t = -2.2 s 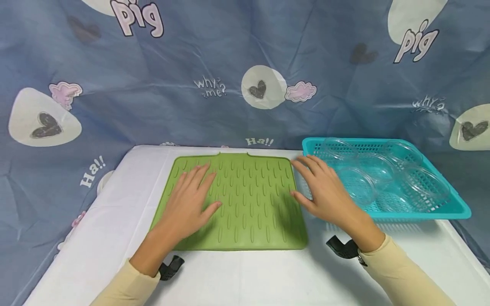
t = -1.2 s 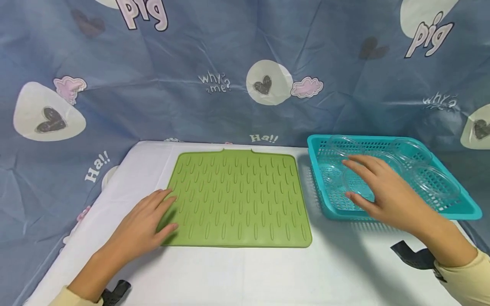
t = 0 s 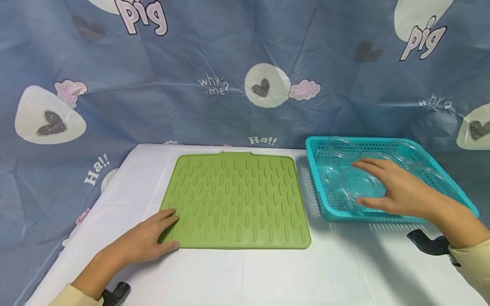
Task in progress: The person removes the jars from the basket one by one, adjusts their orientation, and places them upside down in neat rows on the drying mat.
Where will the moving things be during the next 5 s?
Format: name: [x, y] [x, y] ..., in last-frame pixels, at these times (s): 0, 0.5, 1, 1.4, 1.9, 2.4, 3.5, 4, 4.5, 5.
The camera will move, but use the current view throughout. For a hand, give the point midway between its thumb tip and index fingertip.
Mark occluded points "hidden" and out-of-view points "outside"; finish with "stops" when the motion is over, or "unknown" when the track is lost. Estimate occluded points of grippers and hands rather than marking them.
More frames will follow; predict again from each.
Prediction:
clear plastic jar: [358, 187] [358, 187] [355, 186] [351, 184] [348, 184] [350, 181] [348, 161] [328, 156] [316, 152] [310, 150]
right hand: [348, 184] [342, 188] [342, 186] [339, 187] [339, 185] [350, 176] [349, 151] [329, 148] [318, 144] [309, 143]

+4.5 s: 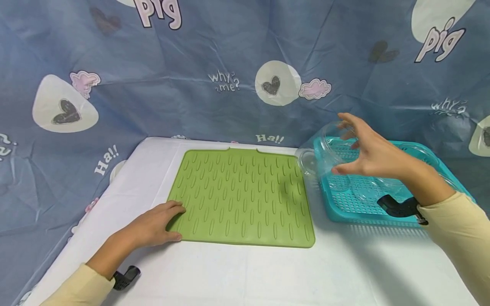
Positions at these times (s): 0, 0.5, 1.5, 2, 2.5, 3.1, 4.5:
clear plastic jar: [327, 151] [320, 149] [296, 150] [277, 161] [253, 179] [242, 188] [230, 195]
right hand: [328, 143] [319, 142] [292, 146] [269, 161] [238, 178] [225, 190] [223, 197]

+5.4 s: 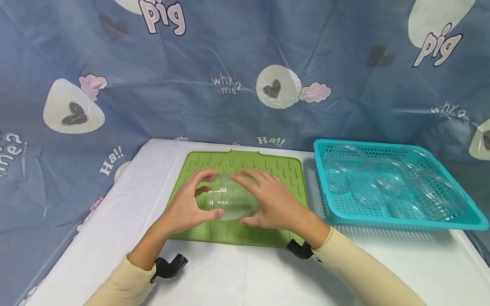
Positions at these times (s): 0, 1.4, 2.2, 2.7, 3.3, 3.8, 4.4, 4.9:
clear plastic jar: [234, 196] [239, 198] [230, 197] [229, 193] [255, 172] [265, 162] [267, 158] [269, 156]
left hand: [216, 192] [209, 189] [202, 184] [199, 182] [181, 210] [176, 222] [179, 225] [180, 224]
right hand: [230, 199] [245, 195] [243, 195] [240, 190] [257, 170] [265, 158] [264, 152] [265, 148]

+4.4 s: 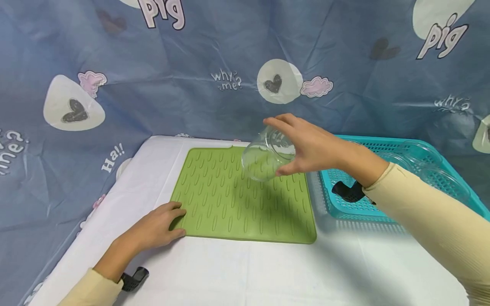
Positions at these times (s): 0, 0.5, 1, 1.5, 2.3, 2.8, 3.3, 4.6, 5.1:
clear plastic jar: [268, 154] [270, 152] [278, 149] [282, 152] [280, 153] [247, 148] [225, 144] [203, 152] [202, 150]
right hand: [265, 148] [267, 144] [275, 140] [277, 143] [273, 143] [247, 136] [223, 133] [198, 140] [201, 141]

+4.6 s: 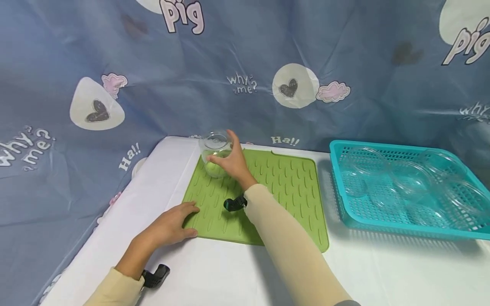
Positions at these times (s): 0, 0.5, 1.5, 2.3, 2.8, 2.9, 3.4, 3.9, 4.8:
right hand: [212, 142] [215, 143] [227, 148] [246, 167] [292, 183] [310, 184] [372, 191] [376, 176] [353, 153]

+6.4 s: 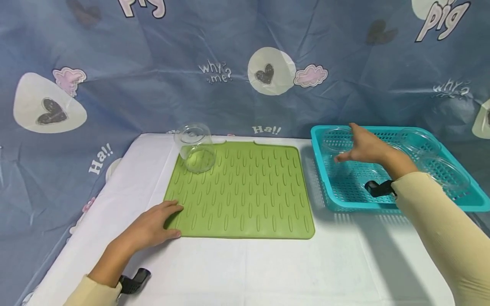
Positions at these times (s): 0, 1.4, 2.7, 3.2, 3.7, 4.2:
clear plastic jar: [339, 150] [340, 125] [265, 157] [258, 166] [245, 177] [249, 181]
right hand: [335, 141] [339, 115] [256, 159] [245, 168] [228, 180] [243, 182]

